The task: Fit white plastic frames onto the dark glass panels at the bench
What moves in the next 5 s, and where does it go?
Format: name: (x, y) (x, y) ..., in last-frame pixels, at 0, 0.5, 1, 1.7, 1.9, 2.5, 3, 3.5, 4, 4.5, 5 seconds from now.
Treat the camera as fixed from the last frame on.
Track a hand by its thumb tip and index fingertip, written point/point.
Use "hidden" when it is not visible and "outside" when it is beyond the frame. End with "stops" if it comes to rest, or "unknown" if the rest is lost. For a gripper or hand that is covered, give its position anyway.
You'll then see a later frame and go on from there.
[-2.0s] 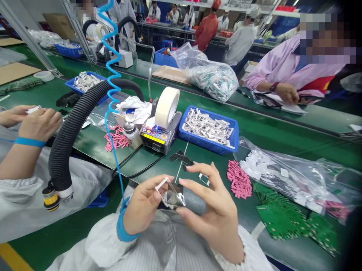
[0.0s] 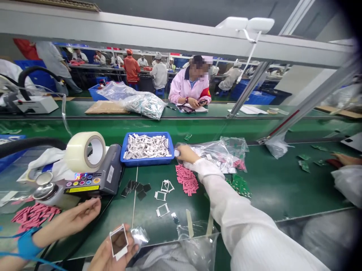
white plastic frame: (119, 242) (126, 237) outside outside outside outside outside outside (124, 268) (127, 259) (108, 264)
dark glass panel: (118, 241) (125, 236) outside (94, 270) (94, 268) outside (99, 268) hidden hidden hidden hidden
white backing sheet: (177, 153) (179, 163) (122, 240) (102, 239) (101, 239) (102, 240) (99, 270) outside (124, 266) (127, 257) (108, 263)
pink rubber strip: hidden hidden hidden hidden hidden hidden hidden hidden (188, 192) (153, 219) (108, 245)
left hand: (111, 233)/(125, 226) (118, 230)/(131, 221) outside/(121, 254) (85, 270)/(105, 249) outside/(98, 251) outside/(101, 260) (92, 259)/(117, 248) (106, 268)/(125, 260) (115, 257)/(136, 245) (116, 252)/(137, 236) (100, 252)/(122, 239)
right hand: (174, 155)/(175, 151) (176, 167)/(175, 165) (121, 238)/(142, 243) (111, 237)/(95, 236) (108, 236)/(101, 242) (113, 224)/(107, 235) outside outside (187, 191)/(186, 192) (155, 214)/(155, 215) (118, 233)/(119, 245)

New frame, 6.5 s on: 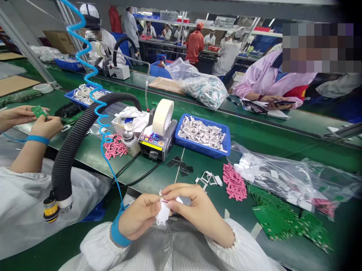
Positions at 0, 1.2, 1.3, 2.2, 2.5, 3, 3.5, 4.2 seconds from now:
white plastic frame: (163, 213) (126, 201) (105, 202) (144, 194) (153, 196) (155, 195) (166, 212) (169, 202)
dark glass panel: hidden hidden (105, 201) (144, 193) (153, 196) (155, 196) (166, 211) hidden
white backing sheet: (163, 214) hidden hidden hidden hidden hidden hidden (169, 200)
pink rubber strip: (165, 200) hidden hidden hidden hidden hidden hidden (170, 207)
left hand: (162, 204)/(170, 210) (125, 208)/(128, 197) (102, 203)/(108, 198) (141, 195)/(145, 185) (149, 199)/(153, 188) (153, 197)/(157, 185) (164, 206)/(168, 201) (167, 192)/(173, 191)
right hand: (165, 203)/(160, 201) (125, 198)/(134, 190) (145, 169)/(147, 170) (143, 217)/(147, 223) (157, 195)/(156, 201) (160, 187)/(160, 191) (169, 208)/(163, 202) (260, 189)/(250, 187)

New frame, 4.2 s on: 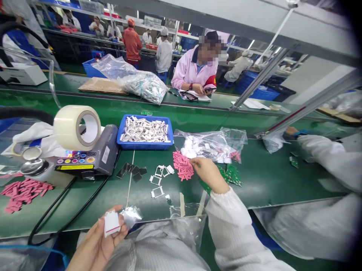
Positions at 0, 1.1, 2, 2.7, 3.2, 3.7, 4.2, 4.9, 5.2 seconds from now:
white plastic frame: (112, 224) (100, 239) (111, 206) hidden hidden hidden hidden hidden hidden
green circuit board: hidden (18, 264) (76, 205) (173, 126) (175, 133) stops
white plastic frame: (160, 171) (160, 171) (160, 171) (160, 171) (160, 170) (130, 220) (91, 248) outside outside
dark glass panel: hidden hidden hidden (142, 171) (142, 171) (142, 171) (141, 170) outside outside
left hand: (106, 215)/(117, 207) (94, 233)/(110, 215) (110, 205)/(113, 183) (104, 205)/(103, 197) (105, 209)/(107, 204) (126, 214)/(133, 205) (86, 241)/(103, 239) outside outside
right hand: (196, 164)/(191, 165) (113, 238)/(100, 240) (109, 218)/(110, 216) (172, 124)/(174, 121) (161, 177)/(159, 177) (128, 224)/(135, 222) (140, 172)/(138, 168) outside outside

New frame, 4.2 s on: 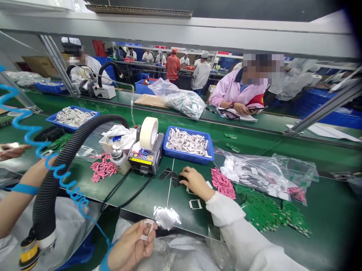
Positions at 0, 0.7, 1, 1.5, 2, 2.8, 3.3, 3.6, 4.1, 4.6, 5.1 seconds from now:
white plastic frame: (147, 230) (33, 267) (58, 260) outside (177, 249) (159, 244) (164, 238) (164, 233) (160, 228) (143, 211) (149, 221)
dark glass panel: (182, 178) (47, 259) (59, 261) (158, 246) (186, 227) (175, 223) (172, 218) (172, 215) (167, 210) (153, 200) (160, 209)
left hand: (147, 222)/(156, 226) (34, 262)/(36, 249) (52, 258)/(65, 247) outside (174, 252)/(187, 241) (156, 246)/(158, 227) (162, 238)/(172, 231) (162, 237)/(174, 227) (159, 232)/(170, 221) (138, 208)/(149, 205) (144, 217)/(155, 211)
right hand: (181, 180)/(179, 175) outside/(41, 263) outside/(70, 246) (157, 258)/(159, 216) (194, 217)/(192, 220) (183, 210)/(183, 216) (177, 205)/(177, 212) (176, 203)/(176, 210) (171, 201)/(171, 208) (168, 209)/(169, 218) (156, 223)/(154, 201)

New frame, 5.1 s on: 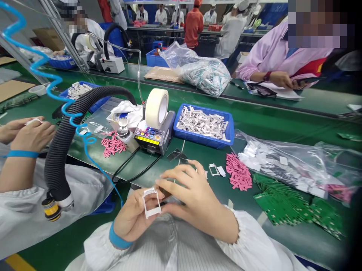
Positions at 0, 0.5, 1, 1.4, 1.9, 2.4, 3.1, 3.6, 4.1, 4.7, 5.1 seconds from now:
white plastic frame: (152, 203) (145, 213) (157, 230) (160, 227) (163, 219) (146, 193) (164, 192) (167, 198) (174, 191) (177, 201) (159, 213)
dark glass panel: (165, 192) (165, 199) (167, 203) (169, 200) (169, 197) (162, 184) (173, 193) (168, 198) (174, 192) (177, 200) (159, 212)
white backing sheet: (221, 171) (221, 171) (221, 171) (221, 171) (221, 171) (221, 171) (221, 171) (221, 171) (223, 172) (204, 184) (178, 206)
left hand: (146, 199)/(159, 194) (136, 202)/(156, 210) (151, 240)/(174, 222) (154, 237)/(175, 221) (159, 230)/(177, 216) (139, 182)/(155, 187) (157, 187)/(173, 181) (159, 194)/(175, 188) (167, 185)/(179, 182) (170, 194)/(187, 191) (152, 205)/(168, 203)
right hand: (159, 206)/(158, 183) (168, 220)/(171, 190) (173, 189)/(174, 195) (174, 189)/(175, 196) (174, 185)/(175, 193) (177, 192)/(179, 199) (179, 196)/(177, 186) (178, 201)/(170, 189) (224, 176)/(220, 167) (216, 185)/(207, 186) (182, 200)/(168, 198)

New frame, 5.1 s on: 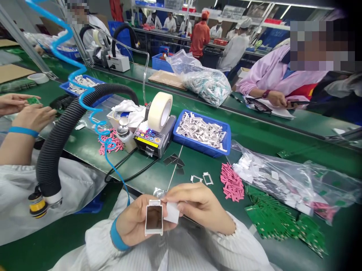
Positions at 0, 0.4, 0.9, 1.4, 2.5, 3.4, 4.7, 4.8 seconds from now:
white plastic frame: (154, 218) (158, 211) (146, 201) (167, 204) (171, 193) (170, 204) (146, 205) (144, 205)
dark glass panel: (154, 218) (158, 210) (146, 200) (167, 203) hidden hidden hidden hidden
white backing sheet: (172, 212) (167, 198) (158, 187) (177, 189) (173, 192) (170, 202) hidden hidden
pink rubber strip: hidden hidden hidden hidden (228, 192) (180, 209) (151, 202) (144, 204)
left hand: (148, 209)/(164, 208) (153, 205)/(167, 209) (136, 190)/(149, 191) (159, 199)/(176, 197) (165, 185)/(174, 183) (164, 199)/(176, 194) (133, 202)/(141, 188) (128, 206)/(133, 191)
right hand: (178, 206)/(164, 203) (172, 193)/(162, 186) (169, 195)/(170, 199) (183, 186)/(175, 185) (229, 189)/(228, 192) (192, 199)/(186, 209) (149, 210)/(150, 204) (139, 210)/(140, 205)

